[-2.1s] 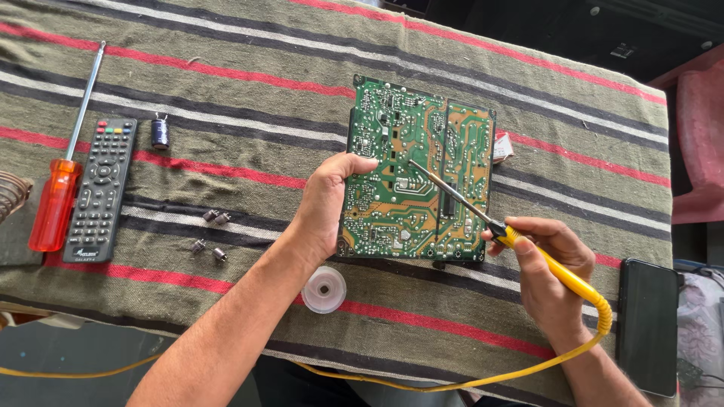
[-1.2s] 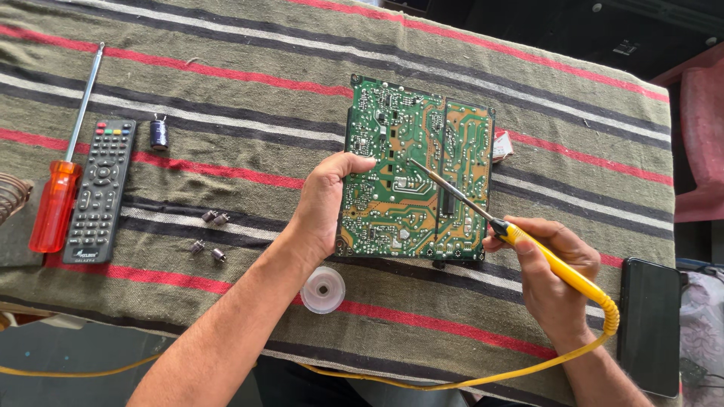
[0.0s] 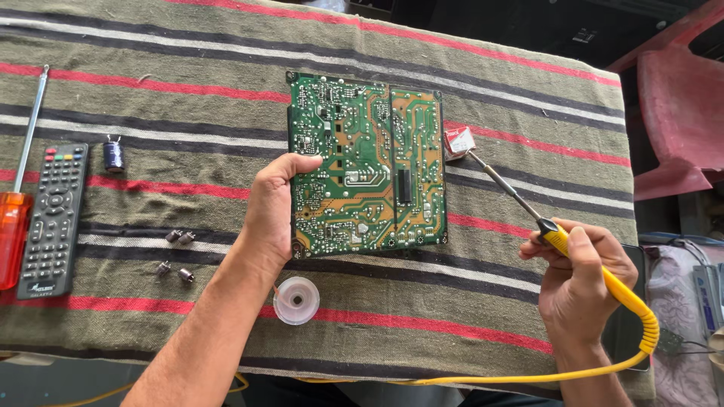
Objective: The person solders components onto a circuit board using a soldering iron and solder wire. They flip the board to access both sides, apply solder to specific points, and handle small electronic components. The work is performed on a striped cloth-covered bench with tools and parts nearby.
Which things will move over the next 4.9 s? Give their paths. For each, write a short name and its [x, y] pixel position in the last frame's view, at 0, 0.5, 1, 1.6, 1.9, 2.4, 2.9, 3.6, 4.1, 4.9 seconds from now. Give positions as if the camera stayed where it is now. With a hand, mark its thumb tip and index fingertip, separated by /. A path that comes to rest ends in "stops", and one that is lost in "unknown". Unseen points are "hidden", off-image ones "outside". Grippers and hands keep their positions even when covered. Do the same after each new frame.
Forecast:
green and brown circuit board: [368, 165] [369, 165] [369, 166] [375, 175] [380, 177] [382, 178] [382, 178] [386, 182] [390, 181] [393, 181]
yellow soldering iron: [562, 241] [560, 239] [559, 239] [520, 259] [494, 253] [488, 249] [488, 249] [494, 245] [485, 267] [497, 256]
left hand: [311, 159]/[330, 158] [312, 158]/[329, 158] [313, 160]/[330, 159] [321, 167]/[333, 167] [325, 172]/[336, 171] [327, 172]/[341, 169] [327, 172]/[340, 169] [332, 174]/[347, 171] stops
right hand: [581, 232]/[558, 231] [576, 230]/[555, 229] [576, 229]/[553, 228] [528, 262]/[515, 246] [496, 261]/[492, 235] [482, 259]/[481, 231] [489, 261]/[483, 233] [493, 255]/[491, 230] [474, 273]/[476, 257] [482, 273]/[484, 256]

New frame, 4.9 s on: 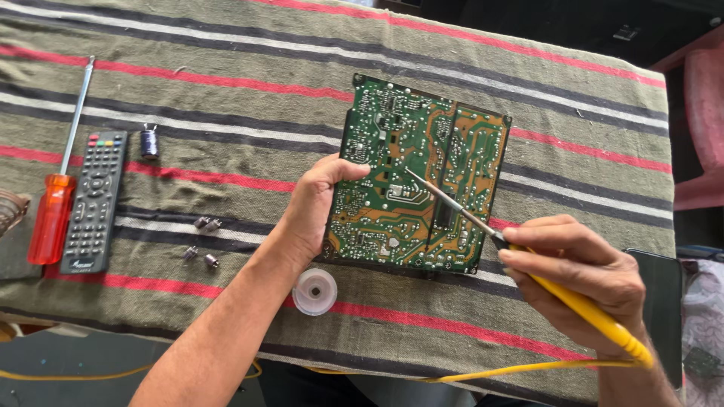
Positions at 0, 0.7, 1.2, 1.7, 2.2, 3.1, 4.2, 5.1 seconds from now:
yellow soldering iron: [521, 259] [530, 249] [540, 230] [542, 225] [545, 225] [547, 225] [552, 227] [554, 225]
right hand: [505, 275]/[507, 257] [519, 256]/[522, 240] [544, 231]/[532, 218] [551, 224]/[531, 212] [556, 221]/[538, 213] [555, 223]/[537, 213] [563, 226]/[546, 216] [566, 221]/[545, 215]

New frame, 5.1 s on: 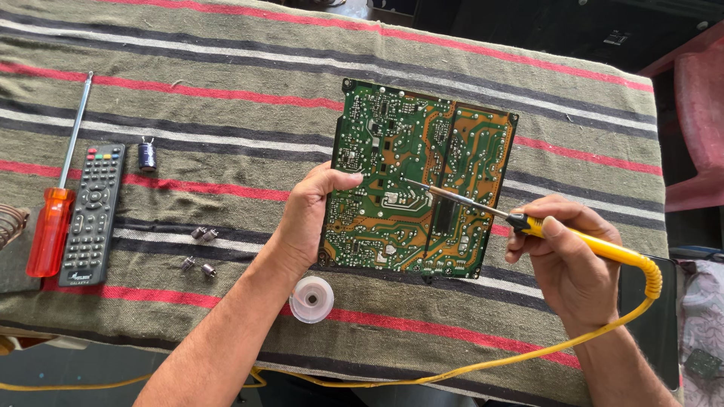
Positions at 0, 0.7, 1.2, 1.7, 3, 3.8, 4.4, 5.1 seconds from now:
green and brown circuit board: [415, 182] [419, 183] [420, 186] [422, 190] [410, 172] [397, 161] stops
yellow soldering iron: [543, 230] [581, 225] [598, 218] [600, 220] [624, 218] [617, 217] [614, 216] [622, 216]
left hand: [352, 176]/[367, 170] [351, 178]/[364, 171] [352, 180]/[370, 174] [356, 184]/[377, 176] [335, 169]/[353, 163] [322, 164]/[344, 155] stops
right hand: [555, 225]/[534, 220] [604, 216]/[577, 213] [627, 217]/[597, 212] [628, 217]/[600, 213] [658, 216]/[626, 209] [651, 217]/[617, 212] [647, 220]/[610, 212] [661, 219]/[618, 209]

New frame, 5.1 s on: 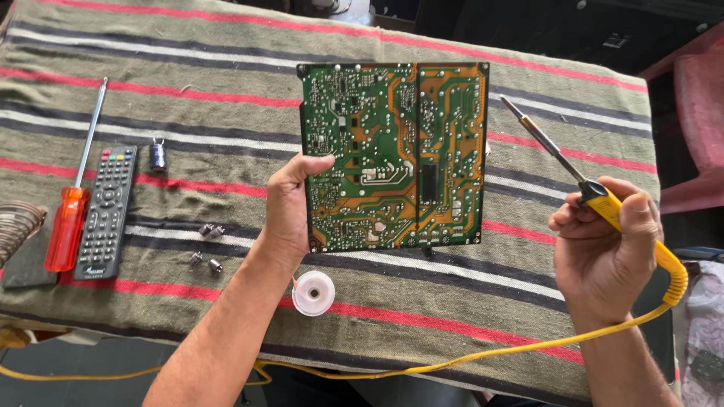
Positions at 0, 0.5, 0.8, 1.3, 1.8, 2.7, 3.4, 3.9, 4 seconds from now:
green and brown circuit board: [394, 157] [399, 164] [406, 171] [406, 188] [432, 174] [397, 202] [380, 200] [371, 209] [375, 207]
yellow soldering iron: [608, 208] [620, 193] [602, 198] [570, 195] [629, 154] [503, 170] [485, 176] [458, 188] [458, 185]
left hand: [324, 159]/[341, 152] [330, 164]/[346, 154] [338, 173]/[354, 160] [339, 191]/[359, 167] [366, 218]/[391, 157] [422, 286]/[423, 233] [335, 335]/[325, 299] [203, 263]/[186, 245] [205, 257]/[190, 241]
right hand: [642, 210]/[604, 202] [655, 207]/[619, 186] [623, 209]/[606, 183] [537, 186]/[551, 162] [596, 160]/[608, 113] [465, 193]/[473, 163] [454, 187]/[461, 167] [434, 201]/[433, 182] [433, 198]/[432, 180]

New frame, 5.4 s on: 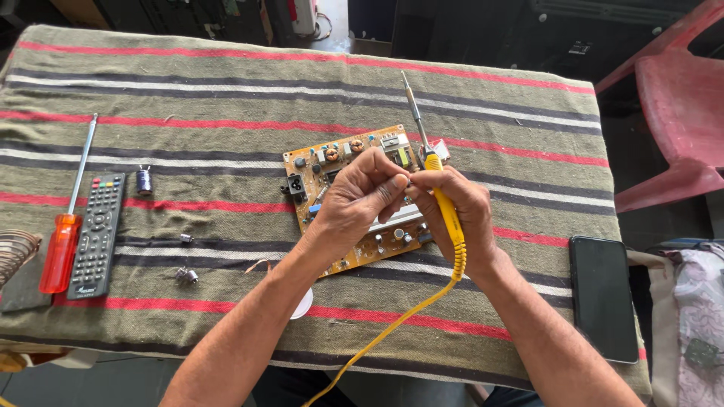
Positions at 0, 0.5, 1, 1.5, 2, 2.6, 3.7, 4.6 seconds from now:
yellow soldering iron: [437, 179] [457, 179] [513, 168] [498, 176] [495, 176] [494, 177] [498, 175] [444, 174]
small dark capacitor: [407, 179] [404, 175] [387, 162] [380, 157] [382, 158] [383, 159] [383, 160] [359, 245]
left hand: [401, 179]/[400, 184] [393, 178]/[402, 169] [366, 165]/[369, 161] [357, 160]/[362, 158] [358, 162]/[363, 158] [358, 163]/[363, 160] [362, 167]/[363, 158] [353, 253]/[353, 244]
right hand: [410, 191]/[410, 181] [431, 177]/[426, 157] [561, 137]/[508, 160] [523, 139]/[491, 166] [522, 138]/[490, 165] [521, 139]/[488, 167] [521, 139]/[498, 167] [466, 173]/[442, 162]

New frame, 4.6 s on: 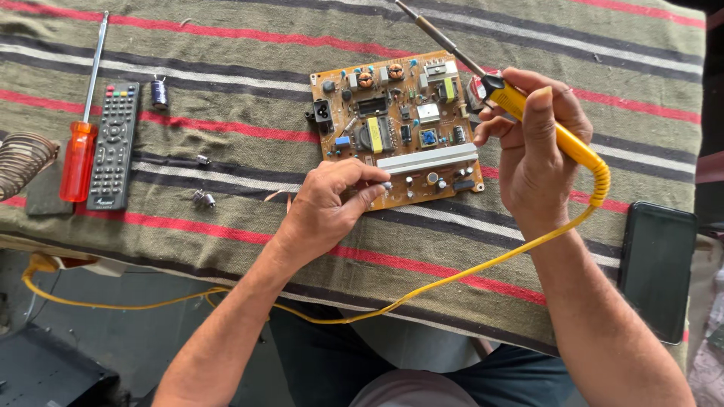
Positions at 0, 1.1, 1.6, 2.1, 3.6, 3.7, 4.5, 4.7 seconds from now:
yellow soldering iron: [511, 101] [508, 114] [518, 114] [517, 116] [515, 116] [513, 116] [515, 114] [525, 112]
small dark capacitor: [387, 185] [393, 191] [397, 198] [400, 196] [400, 192] [401, 192] [403, 189] [410, 191]
left hand: [383, 191]/[384, 180] [387, 200]/[392, 191] [392, 203]/[400, 193] [394, 202]/[399, 191] [394, 198]/[398, 188] [394, 198]/[398, 188] [395, 196]/[399, 187] [403, 197]/[409, 188]
right hand: [545, 100]/[511, 85] [544, 118]/[510, 101] [554, 122]/[518, 100] [552, 124]/[516, 105] [549, 125]/[515, 106] [549, 125]/[515, 107] [552, 125]/[517, 104] [560, 120]/[523, 103]

